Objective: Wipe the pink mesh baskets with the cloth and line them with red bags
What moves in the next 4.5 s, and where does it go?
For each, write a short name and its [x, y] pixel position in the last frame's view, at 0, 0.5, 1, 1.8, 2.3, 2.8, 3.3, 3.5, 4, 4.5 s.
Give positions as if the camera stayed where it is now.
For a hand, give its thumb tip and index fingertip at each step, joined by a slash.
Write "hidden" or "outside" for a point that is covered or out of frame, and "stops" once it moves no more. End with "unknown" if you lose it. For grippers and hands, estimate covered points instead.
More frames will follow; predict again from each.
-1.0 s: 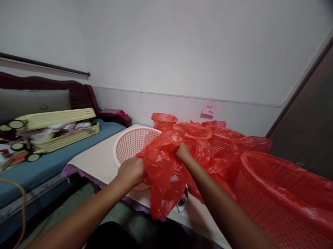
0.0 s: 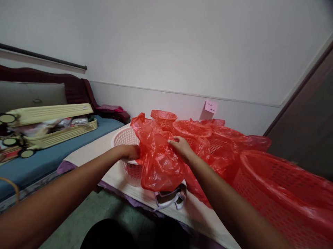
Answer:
pink mesh basket: [133, 160] [133, 160] [133, 160] [141, 160] [135, 161] [133, 160] [132, 158] [130, 158] [132, 155] [137, 153]
red plastic bag: [158, 156] [149, 137] [147, 144] [152, 151] [144, 147] [142, 147] [141, 146] [137, 144] [137, 143] [142, 144]
right hand: [167, 140]/[170, 138] [173, 131]/[174, 125] [166, 140]/[167, 135] [172, 135]/[172, 138] [170, 150]/[171, 155] [168, 145]/[169, 144] [163, 138]/[166, 140] [159, 150]/[160, 151] [156, 149]/[156, 152] [161, 146]/[161, 149]

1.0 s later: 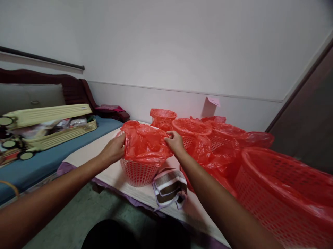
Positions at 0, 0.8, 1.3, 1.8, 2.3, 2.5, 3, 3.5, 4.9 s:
pink mesh basket: [142, 162] [138, 159] [135, 161] [135, 158] [136, 158] [134, 158] [136, 155] [139, 156] [134, 156]
red plastic bag: [146, 143] [151, 150] [143, 147] [140, 147] [139, 145] [135, 144] [135, 142] [140, 143] [138, 145]
left hand: [132, 143]/[132, 141] [133, 175]/[131, 171] [131, 170]/[127, 168] [138, 175]/[132, 172] [138, 168]/[134, 172] [134, 161]/[129, 166] [137, 163]/[133, 167] [148, 162]/[149, 164] [148, 164]/[151, 168]
right hand: [166, 138]/[166, 133] [171, 133]/[171, 137] [170, 149]/[171, 153] [167, 144]/[168, 142] [162, 137]/[165, 138] [158, 149]/[159, 150] [154, 149]/[155, 152] [160, 145]/[160, 148] [159, 147]/[158, 151]

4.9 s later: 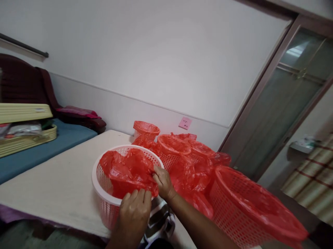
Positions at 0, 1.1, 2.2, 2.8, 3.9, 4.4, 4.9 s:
pink mesh basket: [125, 187] [137, 185] [138, 189] [139, 188] [136, 196] [118, 232] [118, 237]
red plastic bag: [130, 172] [136, 170] [132, 174] [132, 175] [132, 187] [113, 237] outside
left hand: [144, 197]/[147, 202] [145, 197]/[145, 202] [115, 205]/[120, 198] [112, 211]/[120, 198] [77, 214]/[77, 205] [137, 174]/[136, 167] [152, 178]/[143, 195]
right hand: [154, 173]/[153, 177] [155, 174]/[156, 177] [159, 179]/[160, 184] [160, 183]/[160, 190] [167, 180]/[167, 180] [163, 203]/[164, 201] [158, 201]/[160, 203]

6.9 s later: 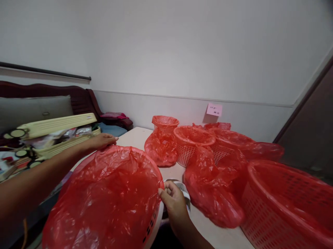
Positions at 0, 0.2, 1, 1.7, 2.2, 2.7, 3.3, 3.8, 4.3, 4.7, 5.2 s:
pink mesh basket: [110, 201] [108, 202] [121, 192] [131, 180] [132, 173] [133, 174] [132, 172] [132, 172] [128, 171] [132, 172] [130, 174]
red plastic bag: [107, 199] [103, 201] [118, 191] [129, 176] [132, 162] [132, 162] [131, 161] [131, 162] [128, 161] [132, 162] [130, 168]
left hand: [122, 142]/[114, 148] [106, 153]/[99, 155] [97, 159]/[97, 170] [104, 169]/[107, 171] [102, 171]/[104, 169] [104, 186]/[105, 182] [106, 186]/[107, 182] [113, 189]/[112, 187] [98, 173]/[102, 174] [91, 174]/[90, 174] [123, 166]/[117, 170]
right hand: [159, 188]/[161, 192] [157, 188]/[159, 193] [163, 181]/[165, 184] [164, 175]/[167, 177] [161, 167]/[164, 166] unknown

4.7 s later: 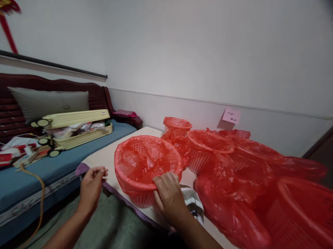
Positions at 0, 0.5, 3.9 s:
pink mesh basket: [148, 172] [145, 173] [155, 162]
red plastic bag: [148, 162] [145, 167] [158, 151]
left hand: [107, 168]/[106, 168] [138, 165]/[132, 167] unknown
right hand: [157, 187]/[152, 181] [158, 192]/[156, 194] unknown

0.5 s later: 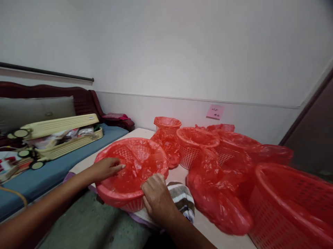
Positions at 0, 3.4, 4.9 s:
pink mesh basket: [133, 176] [147, 163] [147, 163]
red plastic bag: [133, 169] [147, 152] [147, 152]

